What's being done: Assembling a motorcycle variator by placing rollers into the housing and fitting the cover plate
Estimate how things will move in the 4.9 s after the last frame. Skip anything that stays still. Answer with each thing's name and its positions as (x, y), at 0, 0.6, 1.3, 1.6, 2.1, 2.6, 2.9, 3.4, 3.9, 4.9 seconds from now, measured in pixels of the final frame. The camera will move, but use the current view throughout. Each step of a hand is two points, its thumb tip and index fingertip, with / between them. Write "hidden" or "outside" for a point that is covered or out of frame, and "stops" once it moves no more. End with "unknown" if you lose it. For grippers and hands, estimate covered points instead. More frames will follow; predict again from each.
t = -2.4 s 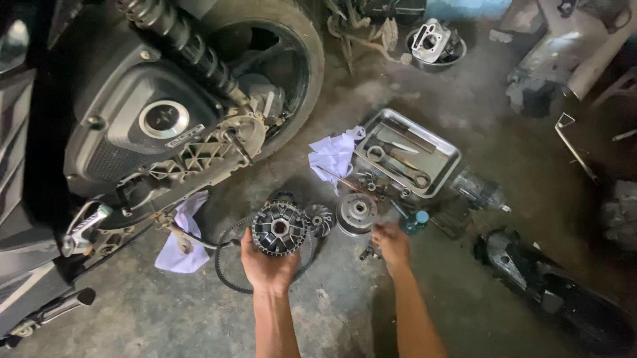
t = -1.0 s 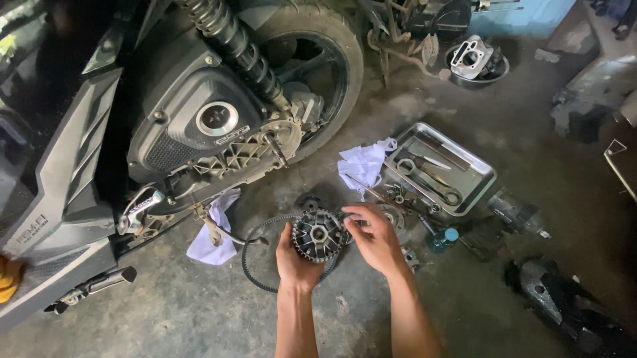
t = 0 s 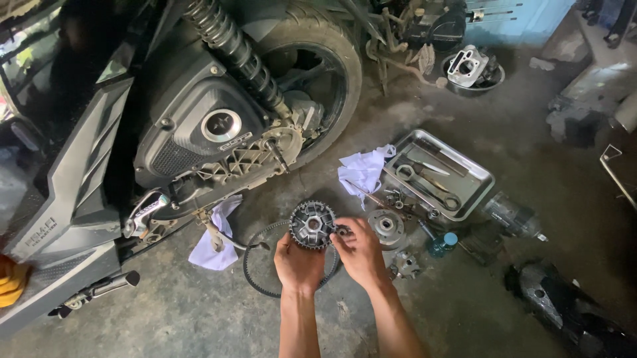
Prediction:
small grey variator roller: hidden (331, 232) (360, 221) (360, 224) (360, 227) (361, 226) (360, 225) (358, 221) stops
right hand: (332, 235)/(334, 224) (329, 240)/(332, 227) (368, 226)/(367, 221) (365, 232)/(363, 213) (368, 229)/(359, 216) (369, 229)/(359, 217) (369, 229)/(359, 217) (367, 226)/(359, 213) (367, 226)/(365, 216) (363, 226)/(360, 218)

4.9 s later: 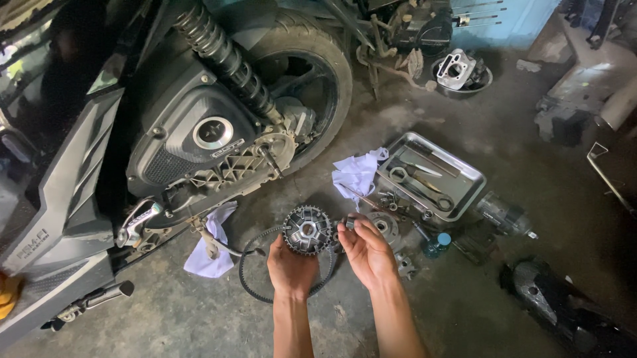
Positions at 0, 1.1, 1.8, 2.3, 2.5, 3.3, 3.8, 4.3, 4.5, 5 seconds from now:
right hand: (357, 227)/(354, 219) (359, 223)/(354, 214) (358, 224)/(354, 217) (356, 226)/(353, 218) (357, 226)/(353, 218) (355, 226)/(353, 218) (358, 224)/(354, 215) (372, 220)/(365, 215) (357, 229)/(355, 217) (349, 235)/(349, 215)

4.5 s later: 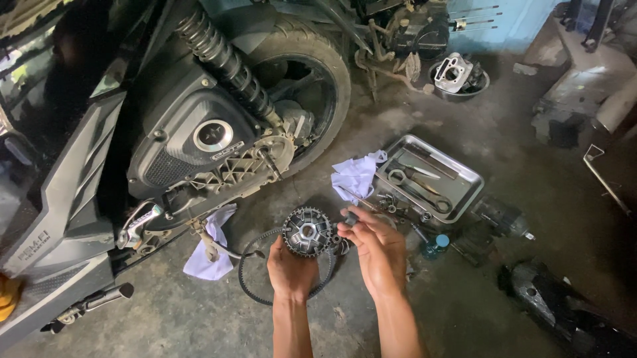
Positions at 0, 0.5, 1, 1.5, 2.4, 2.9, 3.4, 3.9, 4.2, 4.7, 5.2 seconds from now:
right hand: (356, 231)/(354, 219) (348, 237)/(348, 217) (345, 238)/(347, 211) (345, 236)/(348, 215) (345, 237)/(348, 216) (349, 234)/(346, 216) (352, 234)/(353, 225) (353, 232)/(346, 215) (352, 232)/(352, 211) (343, 235)/(343, 211) (346, 231)/(346, 212)

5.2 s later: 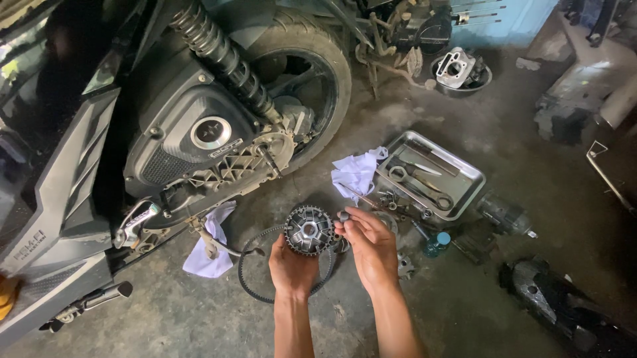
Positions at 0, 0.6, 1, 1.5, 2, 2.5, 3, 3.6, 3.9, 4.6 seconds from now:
round metal variator housing: (310, 231) (312, 231) (312, 232) (312, 231) (312, 230) (313, 231) (321, 230) (341, 231) (333, 233) (331, 236)
small grey variator roller: (343, 216) (346, 215) (348, 216) (353, 215) (356, 214) (356, 214) (378, 214) (395, 276) (389, 275) hidden
left hand: (283, 235)/(297, 220) (285, 234)/(300, 221) (286, 234)/(299, 221) (287, 234)/(301, 220) (287, 233)/(301, 218) (289, 233)/(303, 219) (298, 232)/(312, 218) (317, 230)/(331, 217) (310, 235)/(323, 219) (307, 233)/(322, 222)
right hand: (347, 229)/(347, 209) (354, 225)/(352, 210) (355, 224)/(355, 210) (361, 221)/(358, 212) (365, 218)/(362, 211) (364, 223)/(360, 207) (387, 223)/(384, 212) (395, 279)/(394, 276) (390, 280)/(390, 277) (378, 239)/(380, 231)

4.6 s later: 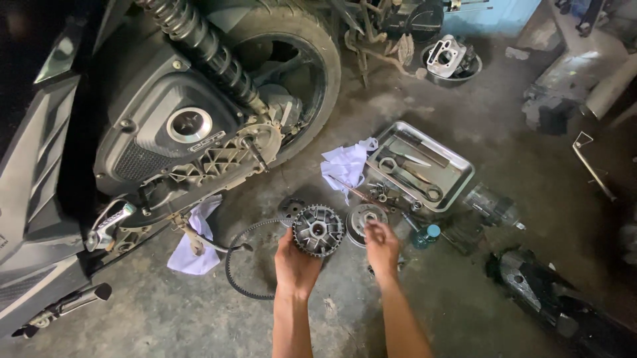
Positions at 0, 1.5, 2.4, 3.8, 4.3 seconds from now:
round metal variator housing: (317, 230) (296, 229) stops
small grey variator roller: hidden (322, 230) (340, 232) (340, 220) (339, 221)
left hand: (292, 227)/(307, 216) (267, 226)/(291, 210) stops
right hand: (365, 231)/(368, 223) (325, 242)/(323, 226) (343, 247)/(350, 223) (342, 240)/(347, 211) (346, 239)/(348, 211)

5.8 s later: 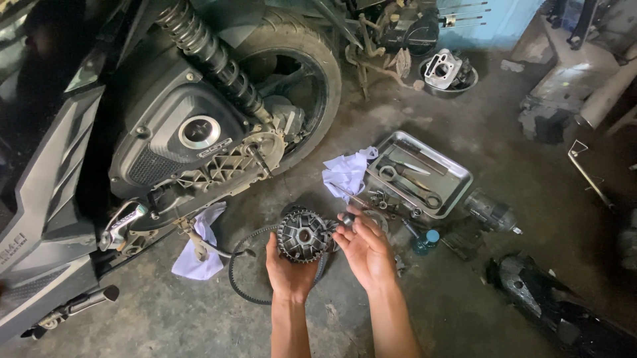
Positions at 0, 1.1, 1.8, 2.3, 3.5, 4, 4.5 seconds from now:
right hand: (355, 224)/(350, 210) (353, 227)/(350, 214) (355, 226)/(348, 214) (350, 234)/(346, 219) (348, 241)/(344, 218) (351, 230)/(346, 215) (352, 235)/(348, 215)

